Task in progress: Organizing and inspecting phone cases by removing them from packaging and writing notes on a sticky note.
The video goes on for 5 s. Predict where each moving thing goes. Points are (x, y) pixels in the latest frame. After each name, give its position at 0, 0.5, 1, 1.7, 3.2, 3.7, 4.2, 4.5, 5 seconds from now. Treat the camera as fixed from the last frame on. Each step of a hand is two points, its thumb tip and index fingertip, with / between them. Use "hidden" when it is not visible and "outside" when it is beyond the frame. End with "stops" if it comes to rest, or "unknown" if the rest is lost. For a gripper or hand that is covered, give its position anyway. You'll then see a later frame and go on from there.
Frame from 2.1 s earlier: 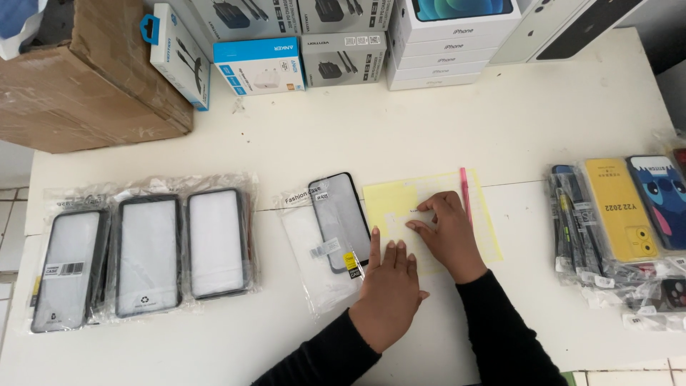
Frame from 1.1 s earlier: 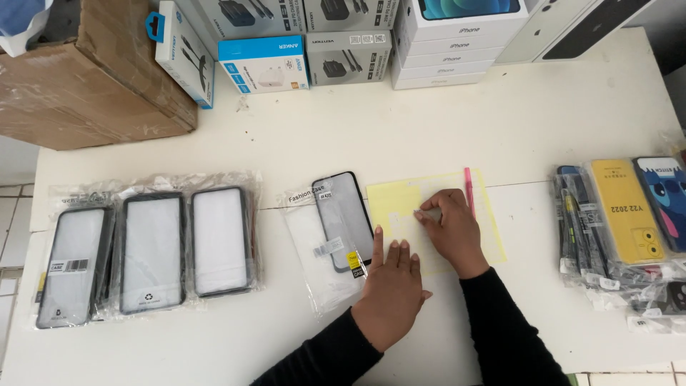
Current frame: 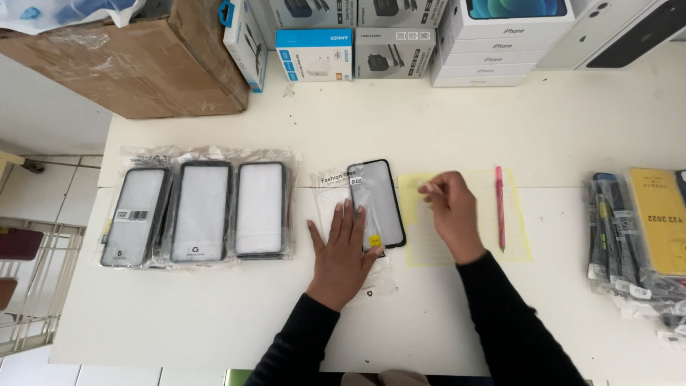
black phone case: (377, 205) (378, 205) (423, 212) (436, 277) (416, 270) (416, 271) (425, 275) (425, 276) (412, 265)
small white label sticker: (420, 193) (370, 145) (445, 144) (478, 198) (442, 227) (438, 225) (443, 231) (446, 235) (426, 215)
left hand: (382, 248)/(362, 209) (382, 247)/(362, 208) (388, 249)/(376, 208) (441, 259)/(451, 250) (412, 268)/(414, 248) (415, 268)/(415, 249) (421, 271)/(420, 251) (430, 275)/(421, 268) (417, 263)/(411, 253)
right hand: (432, 183)/(435, 186) (377, 145)/(379, 150) (455, 150)/(453, 152) (484, 200)/(487, 208) (449, 228)/(449, 234) (442, 226)/(445, 230) (440, 229)/(450, 223) (453, 227)/(461, 235) (423, 299)/(420, 279)

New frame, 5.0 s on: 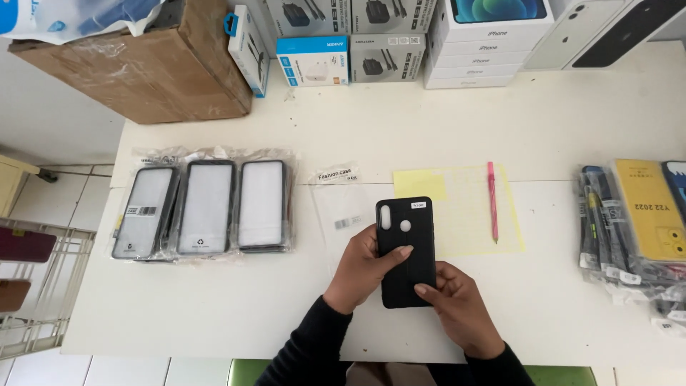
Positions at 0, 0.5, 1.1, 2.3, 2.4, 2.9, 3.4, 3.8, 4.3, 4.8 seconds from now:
black phone case: (406, 252) (457, 222) (463, 229) (430, 295) (430, 297) (425, 301) (424, 299) (419, 304) (421, 286) (406, 279)
clear plastic Fashion case sleeve: (343, 222) (343, 222) (354, 221) (360, 214) (359, 214) (360, 212) (372, 218) (377, 216) (397, 228) (380, 225)
small white label sticker: (418, 205) (477, 178) (465, 182) (443, 255) (445, 257) (428, 252) (438, 255) (417, 254) (416, 230) (399, 219)
left hand: (409, 248)/(404, 239) (350, 239)/(339, 212) (351, 241)/(352, 232) (371, 244)/(362, 216) (370, 244)/(360, 216) (374, 248)/(365, 219) (385, 250)/(376, 221) (389, 254)/(381, 225) (408, 269)/(404, 236) (392, 259)/(388, 226)
right hand: (418, 287)/(416, 268) (459, 255)/(463, 242) (477, 257)/(486, 244) (442, 328)/(454, 316) (443, 331)/(455, 319) (444, 334)/(457, 318) (433, 335)/(458, 336) (436, 335)/(449, 330) (441, 312)/(456, 294) (424, 340)/(456, 295)

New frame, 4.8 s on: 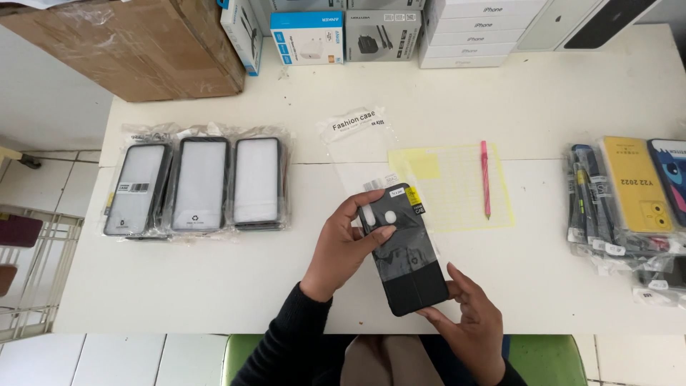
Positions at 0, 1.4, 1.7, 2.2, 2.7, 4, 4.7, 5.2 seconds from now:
black phone case: (403, 250) (394, 216) (390, 208) (384, 193) (396, 209) (391, 209) (398, 221) (397, 221)
clear plastic Fashion case sleeve: (379, 193) (389, 200) (388, 200) (386, 197) (397, 208) (394, 205) (398, 217) (397, 218)
small white label sticker: (397, 192) (389, 160) (386, 153) (378, 141) (405, 151) (406, 153) (409, 171) (404, 170)
left hand: (391, 227)/(386, 197) (398, 241)/(396, 207) (398, 241)/(396, 208) (397, 240)/(394, 205) (399, 257)/(404, 218) (391, 256)/(398, 220) (370, 217)/(367, 199) (366, 216)/(362, 207)
right hand: (420, 310)/(452, 267) (415, 276)/(446, 239) (410, 270)/(443, 234) (404, 259)/(434, 231) (459, 209)/(444, 192) (427, 198)/(435, 171) (422, 227)/(425, 212) (416, 229)/(420, 211)

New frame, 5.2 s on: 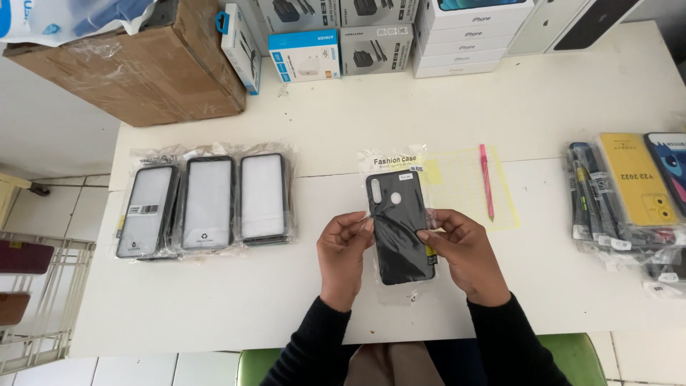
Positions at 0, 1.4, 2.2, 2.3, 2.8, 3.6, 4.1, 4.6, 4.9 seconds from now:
black phone case: (401, 227) (440, 190) (461, 215) (470, 230) (424, 255) (435, 184) (396, 183) (391, 183) (390, 183)
clear plastic Fashion case sleeve: (401, 224) (440, 180) (459, 212) (467, 227) (423, 261) (431, 179) (394, 173) stops
small white label sticker: (405, 177) (449, 122) hidden hidden hidden hidden hidden hidden hidden
left hand: (370, 224)/(365, 215) (414, 256)/(411, 242) (476, 240)/(465, 226) (453, 235)/(455, 227) (406, 219)/(396, 194) (435, 245)/(415, 213) (393, 213)/(377, 181) (381, 206)/(366, 184) (381, 206)/(368, 182)
right hand: (420, 234)/(423, 216) (468, 261)/(465, 246) (497, 233)/(493, 224) (493, 231)/(491, 220) (445, 215)/(441, 192) (438, 216)/(442, 200) (419, 207)/(425, 181) (411, 204)/(415, 185) (412, 203)/(416, 183)

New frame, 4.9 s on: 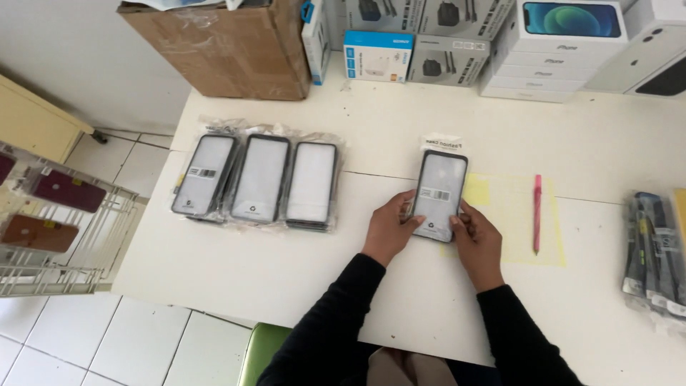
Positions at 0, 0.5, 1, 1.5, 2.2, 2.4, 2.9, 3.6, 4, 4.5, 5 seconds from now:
black phone case: (438, 196) (417, 179) (309, 178) (305, 180) (290, 174) stops
clear plastic Fashion case sleeve: (439, 190) (418, 171) (309, 172) (305, 174) (290, 169) stops
left hand: (423, 217)/(413, 191) (395, 205)/(389, 174) (293, 202)/(280, 176) (293, 206)/(287, 183) (282, 203)/(280, 174) (278, 203)/(277, 174) (271, 201)/(270, 171) (267, 200)/(265, 171) (268, 199)/(267, 170) (270, 205)/(268, 177) (420, 224)/(431, 185)
right hand: (454, 220)/(462, 202) (434, 204)/(442, 184) (328, 197)/(337, 182) (321, 197)/(333, 180) (315, 194)/(332, 172) (311, 193)/(328, 170) (302, 191)/(321, 169) (297, 191)/(317, 168) (302, 196)/(323, 172) (455, 213)/(459, 192) (523, 257)/(541, 226)

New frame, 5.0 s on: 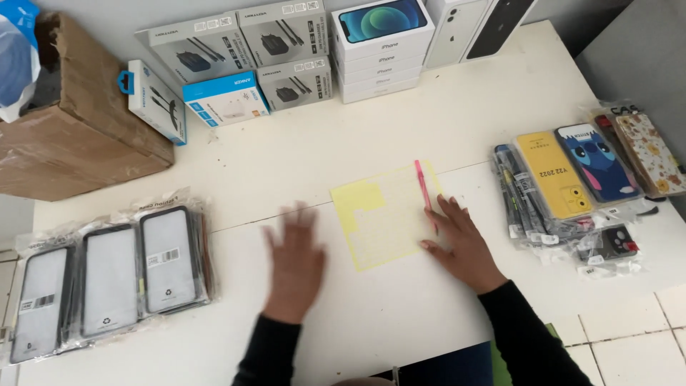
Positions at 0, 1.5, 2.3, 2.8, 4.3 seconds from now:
blue Stitch phone case in plastic sleeve: (596, 162) (596, 162) (596, 162) (590, 160) (613, 184)
left hand: (321, 252)/(314, 213) (376, 242)/(357, 210) (596, 201)/(579, 165) (591, 200)/(575, 165) (599, 180)/(595, 169)
right hand: (420, 244)/(425, 211) (487, 219)/(504, 194) (594, 191)/(607, 172) (592, 192)/(612, 174) (685, 227)/(668, 223)

